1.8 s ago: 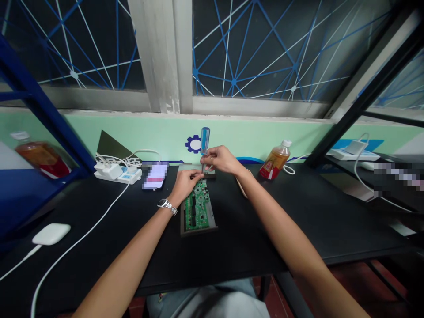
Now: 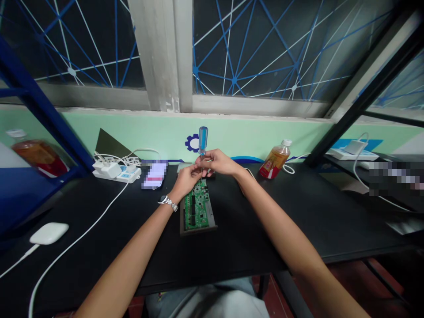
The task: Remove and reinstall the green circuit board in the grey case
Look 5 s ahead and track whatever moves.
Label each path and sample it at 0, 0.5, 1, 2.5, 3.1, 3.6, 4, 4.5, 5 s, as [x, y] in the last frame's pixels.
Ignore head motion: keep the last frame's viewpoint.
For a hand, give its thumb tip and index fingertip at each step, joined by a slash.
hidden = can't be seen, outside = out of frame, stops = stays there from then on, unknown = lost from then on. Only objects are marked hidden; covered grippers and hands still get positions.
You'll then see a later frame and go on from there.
blue-handled screwdriver: [202, 152] [203, 152] [202, 152] [204, 152] [204, 149] [235, 166] [232, 172] stops
left hand: [206, 173]/[206, 173] [204, 173]/[206, 173] [205, 173]/[206, 175] [204, 174]/[205, 173] [202, 174]/[203, 173] [191, 192]/[193, 188] [193, 192]/[195, 193] [196, 189]/[196, 187] [195, 190]/[196, 191]
right hand: [198, 165]/[198, 165] [201, 163]/[202, 162] [196, 167]/[197, 166] [200, 166]/[197, 164] [202, 161]/[202, 163] [216, 174]/[227, 171] stops

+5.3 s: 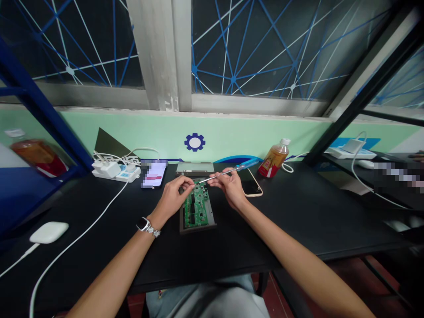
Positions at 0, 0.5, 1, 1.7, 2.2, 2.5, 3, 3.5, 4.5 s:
blue-handled screwdriver: [232, 170] [229, 174] [241, 171] [234, 171] [226, 155] [203, 144] [198, 151] stops
grey case with green circuit board: [197, 206] [197, 206] [197, 206] [197, 206] [208, 208] stops
small silver screw: [196, 184] [197, 184] [182, 177] [173, 183] [167, 188] stops
left hand: [194, 186]/[195, 187] [195, 188]/[198, 187] [180, 181]/[182, 181] [168, 185]/[170, 184] [191, 189]/[195, 183] [192, 190]/[196, 184] [192, 190]/[195, 184] [192, 190]/[195, 185] [196, 177]/[199, 175]
right hand: [216, 174]/[226, 172] [216, 172]/[222, 176] [226, 166]/[232, 171] [220, 171]/[227, 174] [215, 161]/[215, 167] [195, 153]/[198, 160] [192, 160]/[194, 166] [191, 160]/[194, 167] [190, 162]/[197, 170]

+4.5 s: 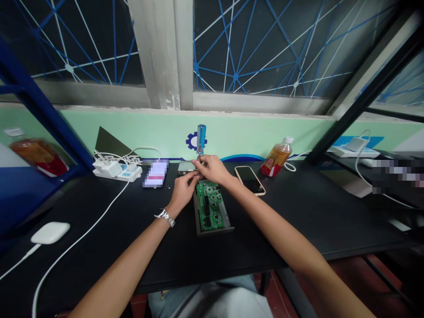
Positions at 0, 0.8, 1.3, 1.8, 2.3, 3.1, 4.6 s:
left hand: [199, 177]/[201, 174] [200, 179]/[202, 176] [198, 189]/[200, 179] [202, 173]/[206, 169] stops
right hand: [192, 161]/[199, 169] [190, 152]/[202, 157] [192, 153]/[199, 155] [194, 151]/[194, 156] [194, 153]/[202, 156] [194, 161]/[200, 163] [193, 166]/[193, 166]

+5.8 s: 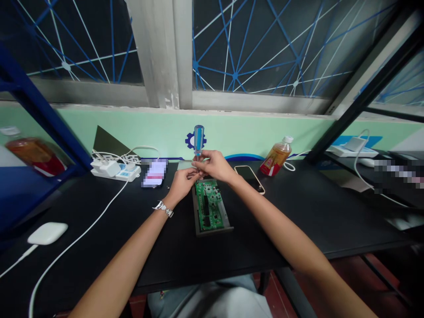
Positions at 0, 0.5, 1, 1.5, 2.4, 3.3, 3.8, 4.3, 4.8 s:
blue-handled screwdriver: [198, 151] [198, 150] [197, 152] [196, 151] [198, 150] [200, 150] [209, 151] [229, 150] [236, 169]
left hand: [204, 174]/[203, 176] [200, 174]/[200, 174] [203, 175]/[203, 176] [199, 175]/[199, 174] [199, 176]/[199, 174] [200, 176]/[199, 175] [191, 177]/[192, 175] [191, 179]/[192, 176] [199, 190]/[199, 189]
right hand: [193, 165]/[196, 164] [197, 164]/[196, 165] [192, 167]/[193, 166] [197, 166]/[194, 165] [196, 167]/[193, 165] [196, 166]/[196, 165] [202, 161]/[201, 169] [219, 153]/[216, 159] [224, 173]/[230, 171]

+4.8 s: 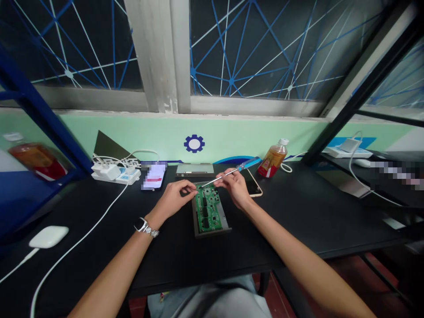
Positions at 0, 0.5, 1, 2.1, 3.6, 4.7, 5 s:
blue-handled screwdriver: [233, 171] [232, 174] [233, 174] [229, 177] [236, 174] [248, 167] [253, 164]
grey case with green circuit board: [210, 210] [210, 210] [210, 210] [210, 210] [210, 210] [222, 212] [206, 220]
small silver screw: hidden [198, 189] [195, 187] [197, 184] hidden [169, 192] [169, 192]
left hand: [197, 192]/[197, 191] [197, 190]/[198, 191] [194, 190]/[195, 190] [195, 187]/[197, 188] [171, 190]/[173, 191] [214, 224]/[211, 211] [226, 203]/[225, 195]
right hand: [221, 175]/[227, 174] [221, 176]/[227, 176] [221, 176]/[229, 175] [220, 174]/[222, 179] [225, 172]/[228, 176] [233, 167]/[236, 170] [238, 164]/[240, 167]

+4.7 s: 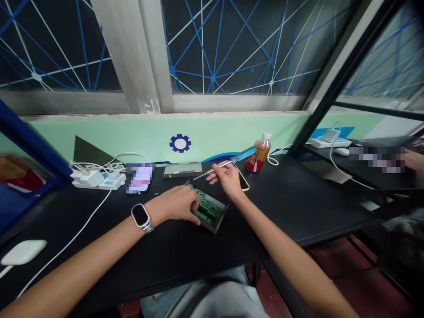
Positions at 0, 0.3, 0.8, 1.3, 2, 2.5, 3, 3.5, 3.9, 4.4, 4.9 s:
blue-handled screwdriver: [229, 163] [234, 160] [212, 155] [183, 149] [188, 154] [189, 154] [189, 155] [188, 156] stops
grey case with green circuit board: [207, 210] [191, 219] [195, 217] [193, 214] stops
left hand: [198, 223]/[195, 210] [212, 201]/[210, 193] [191, 185]/[195, 186] [188, 180]/[193, 177] [189, 182]/[192, 181] [189, 182]/[192, 182] [190, 182]/[190, 183] [189, 183]/[190, 184] [186, 186]/[192, 183] [188, 185]/[193, 179] [189, 178]/[193, 178]
right hand: [213, 165]/[218, 167] [218, 161]/[222, 164] [204, 164]/[206, 170] [179, 162]/[185, 164] [183, 167]/[189, 173] [186, 168]/[190, 174] [178, 157]/[193, 161] [176, 158]/[188, 160] [176, 157]/[185, 160] [177, 159]/[182, 160] [179, 164]/[188, 164]

